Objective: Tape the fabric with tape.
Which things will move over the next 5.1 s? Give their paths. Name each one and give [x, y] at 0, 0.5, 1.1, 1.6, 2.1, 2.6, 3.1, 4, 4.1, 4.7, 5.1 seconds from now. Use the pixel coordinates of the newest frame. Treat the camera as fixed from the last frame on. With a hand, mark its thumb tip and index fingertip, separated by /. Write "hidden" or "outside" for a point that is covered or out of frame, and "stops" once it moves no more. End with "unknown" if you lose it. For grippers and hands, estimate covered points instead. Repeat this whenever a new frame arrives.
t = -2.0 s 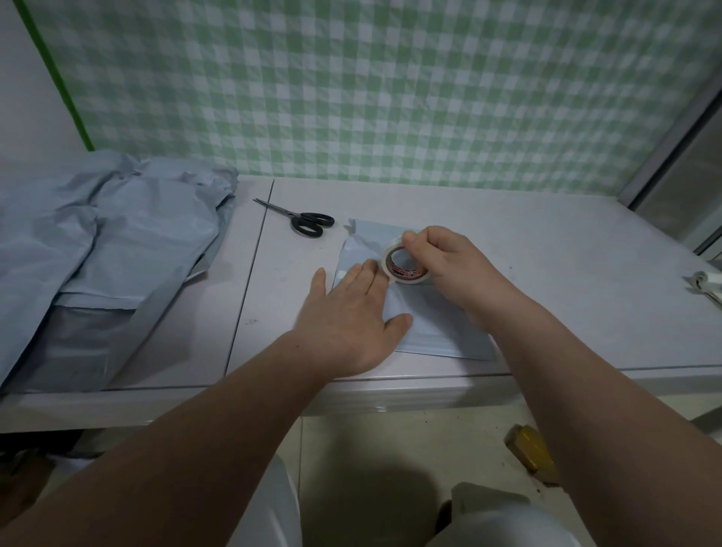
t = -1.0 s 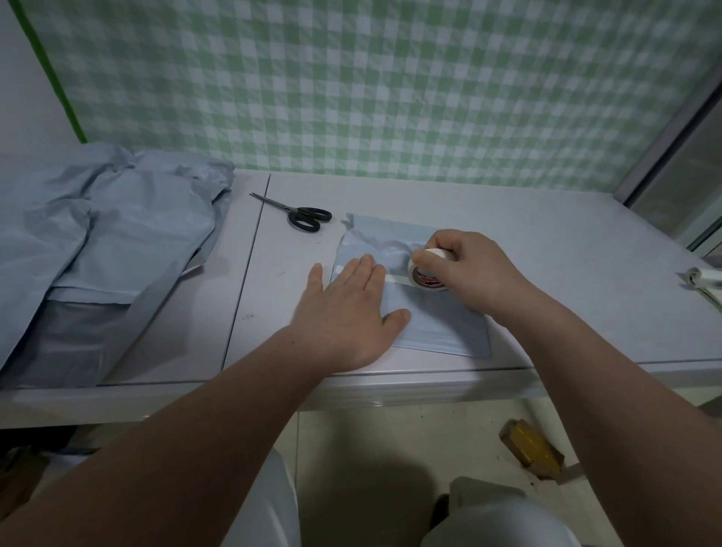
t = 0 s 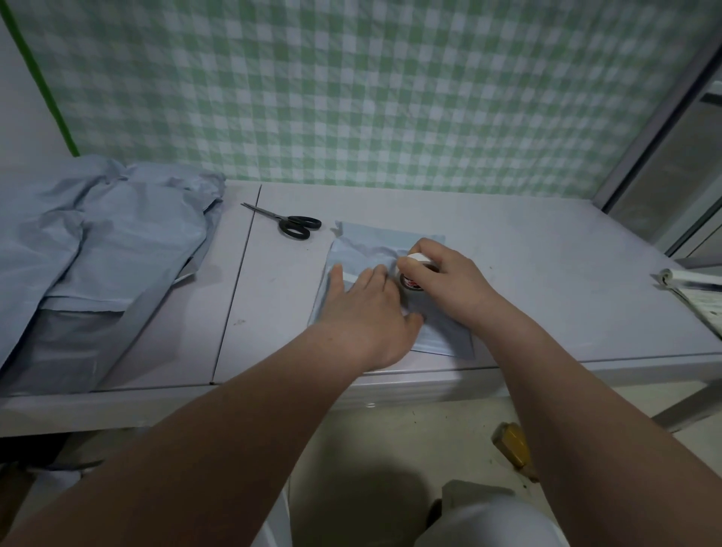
white tape roll: [417, 272] [420, 270] [424, 271] [442, 269] [438, 272] [432, 275] [439, 270] [457, 271] [460, 274] [470, 280] [468, 281]
left hand: [419, 304]/[397, 263] [428, 318]/[393, 266] [429, 320]/[393, 266] [430, 319]/[393, 266] [429, 319]/[391, 267] [431, 318]/[392, 266] [435, 317]/[412, 269] [438, 318]/[411, 271] [438, 318]/[411, 271] [438, 319]/[412, 272] [456, 316]/[411, 288]
right hand: [401, 260]/[405, 272] [419, 281]/[416, 263] [432, 273]/[418, 255] [463, 262]/[447, 236] [463, 269]/[444, 240] [457, 268]/[435, 241] [450, 272]/[444, 232] [477, 267]/[459, 241] [481, 269]/[461, 245] [493, 273]/[472, 257] [491, 272]/[471, 255]

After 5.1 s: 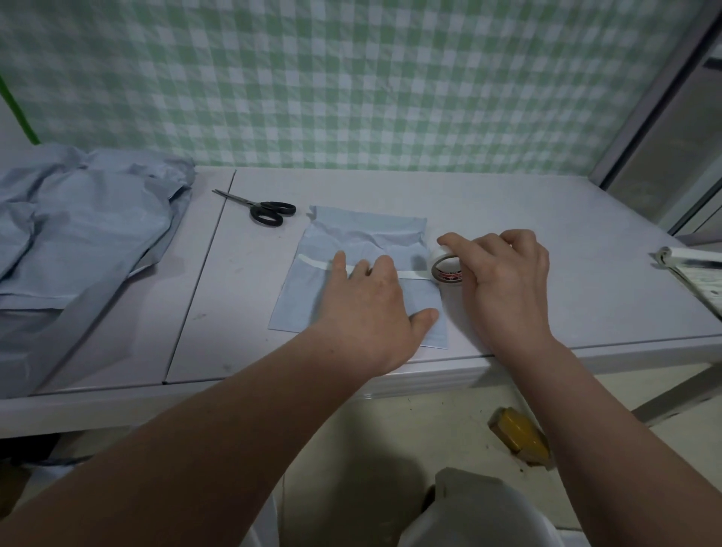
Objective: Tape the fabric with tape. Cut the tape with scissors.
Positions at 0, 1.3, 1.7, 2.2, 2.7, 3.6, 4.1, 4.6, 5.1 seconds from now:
white tape roll: [448, 266] [452, 268] [449, 265] [426, 276] [450, 284] [449, 275] [452, 280] [452, 280] [460, 282]
black-handled scissors: [257, 208] [257, 208] [257, 208] [257, 208] [257, 208] [257, 204] [370, 200] [527, 317] [540, 347]
light blue-gray fabric bag: [363, 276] [364, 278] [368, 276] [342, 274] [339, 277] [354, 276] stops
left hand: [433, 303]/[389, 275] [355, 287]/[309, 259] [436, 299]/[423, 256] [402, 315]/[407, 271] [413, 324]/[410, 277] [301, 237]/[287, 220] [367, 206]/[371, 200] [501, 347]/[529, 326] [472, 296]/[448, 284]
right hand: [471, 255]/[451, 238] [468, 263]/[445, 243] [455, 267]/[442, 239] [434, 276]/[424, 243] [468, 277]/[441, 245] [447, 278]/[460, 229] [465, 269]/[461, 261] [521, 297]/[472, 303] [537, 339]/[496, 388]

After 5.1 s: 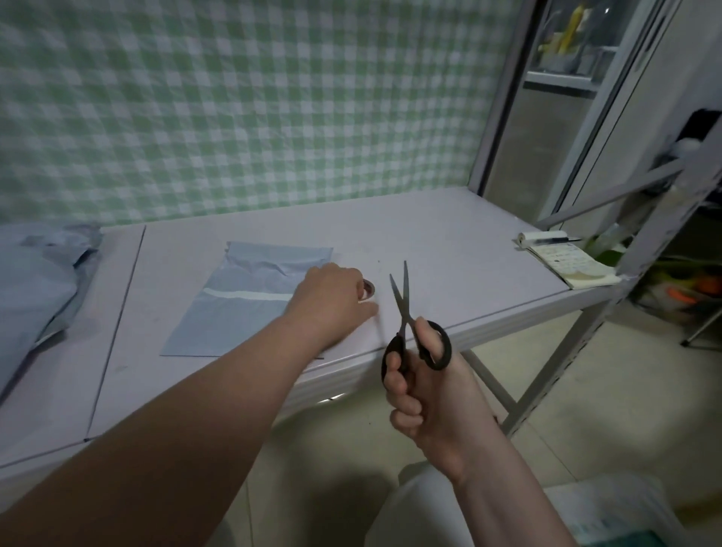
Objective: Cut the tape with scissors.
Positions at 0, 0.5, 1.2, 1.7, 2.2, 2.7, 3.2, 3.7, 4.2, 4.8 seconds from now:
white tape roll: [363, 290] [317, 277] [298, 278] [296, 277] [298, 280] [298, 279] [297, 279] [297, 282] [295, 281] [181, 274]
black-handled scissors: [407, 324] [366, 333] [336, 316] [324, 317] [320, 315] [318, 315] [318, 316] [319, 311] [324, 308] [377, 280]
left hand: [375, 300]/[356, 293] [329, 254]/[320, 271] [302, 253]/[292, 269] [295, 253]/[292, 271] [297, 254]/[289, 275] [298, 255]/[290, 274] [298, 254]/[291, 273] [298, 262]/[298, 282] [296, 259]/[294, 283] [190, 269]/[172, 281]
right hand: [410, 320]/[390, 366] [372, 323]/[351, 373] [344, 298]/[319, 340] [327, 301]/[312, 348] [315, 300]/[310, 337] [315, 301]/[308, 339] [310, 308]/[312, 343] [314, 295]/[310, 338] [311, 300]/[318, 337] [381, 293]/[391, 306]

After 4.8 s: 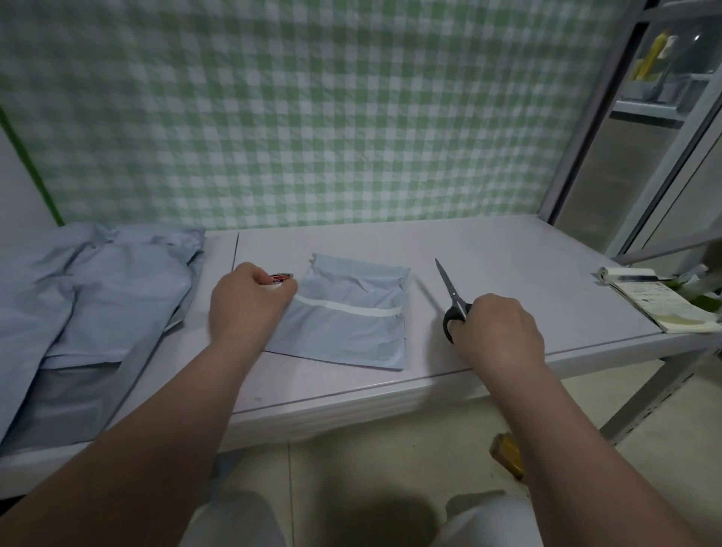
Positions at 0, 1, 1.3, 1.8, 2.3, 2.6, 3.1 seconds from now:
white tape roll: [279, 280] [267, 294] stops
black-handled scissors: [457, 302] [427, 345] [432, 335] [439, 320] stops
light blue-gray fabric bag: [347, 312] [347, 312] [352, 313] [362, 291] [435, 228] [480, 212] [498, 225]
left hand: [287, 276]/[271, 285] [296, 284]/[298, 273] [312, 308]/[314, 316] [324, 287]/[328, 298] [393, 244]/[401, 249] [439, 227]/[433, 228] [456, 240]/[462, 228]
right hand: [462, 315]/[473, 330] [433, 293]/[440, 315] [407, 303]/[409, 308] [389, 265]/[382, 270] [463, 202]/[461, 199] [501, 200]/[507, 195] [517, 218]/[518, 212]

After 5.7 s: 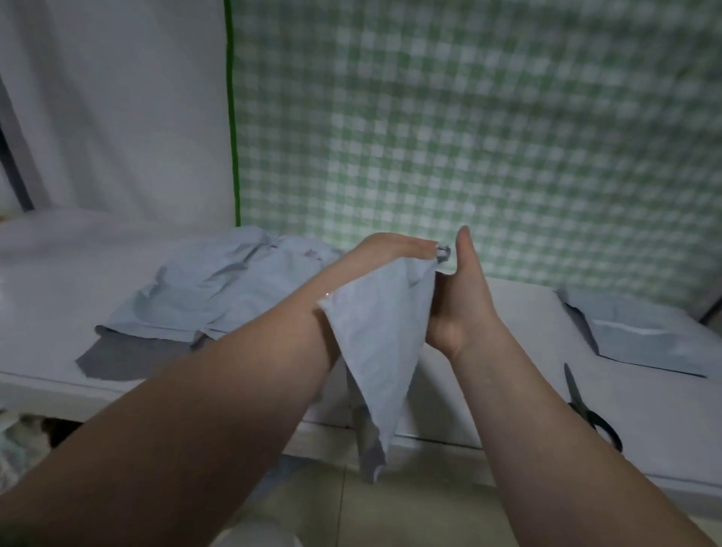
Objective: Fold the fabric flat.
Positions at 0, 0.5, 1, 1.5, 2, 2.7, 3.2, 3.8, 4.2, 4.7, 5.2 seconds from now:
light blue-gray fabric bag: [384, 338] [437, 357] [481, 373] [476, 364] [477, 374] [467, 373] [464, 374] [464, 382] [462, 382] [462, 381] [466, 378]

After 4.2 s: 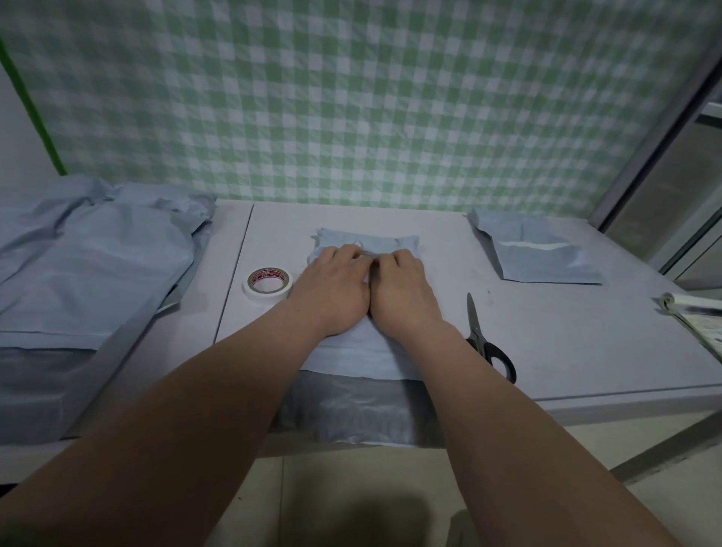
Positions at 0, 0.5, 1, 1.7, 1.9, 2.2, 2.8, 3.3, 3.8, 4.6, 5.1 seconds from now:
light blue-gray fabric bag: [363, 333] [362, 332] [365, 328] [366, 344] [365, 354] [365, 352] [371, 315] [369, 314] [365, 315] [365, 309] [367, 308]
left hand: [364, 274]/[371, 257] [361, 287]/[361, 260] [357, 301]/[346, 264] [339, 399]/[369, 348] [343, 518]/[362, 369] [321, 449]/[344, 388] [312, 321]/[307, 335] [308, 337]/[317, 308] [326, 350]/[337, 335] [331, 350]/[341, 338] [301, 324]/[306, 312]
right hand: [377, 272]/[375, 270] [374, 284]/[381, 264] [380, 302]/[391, 299] [396, 372]/[382, 353] [376, 448]/[383, 371] [386, 483]/[388, 385] [425, 353]/[445, 380] [422, 352]/[443, 378] [423, 350]/[447, 312] [354, 293]/[335, 286] [322, 323]/[313, 312]

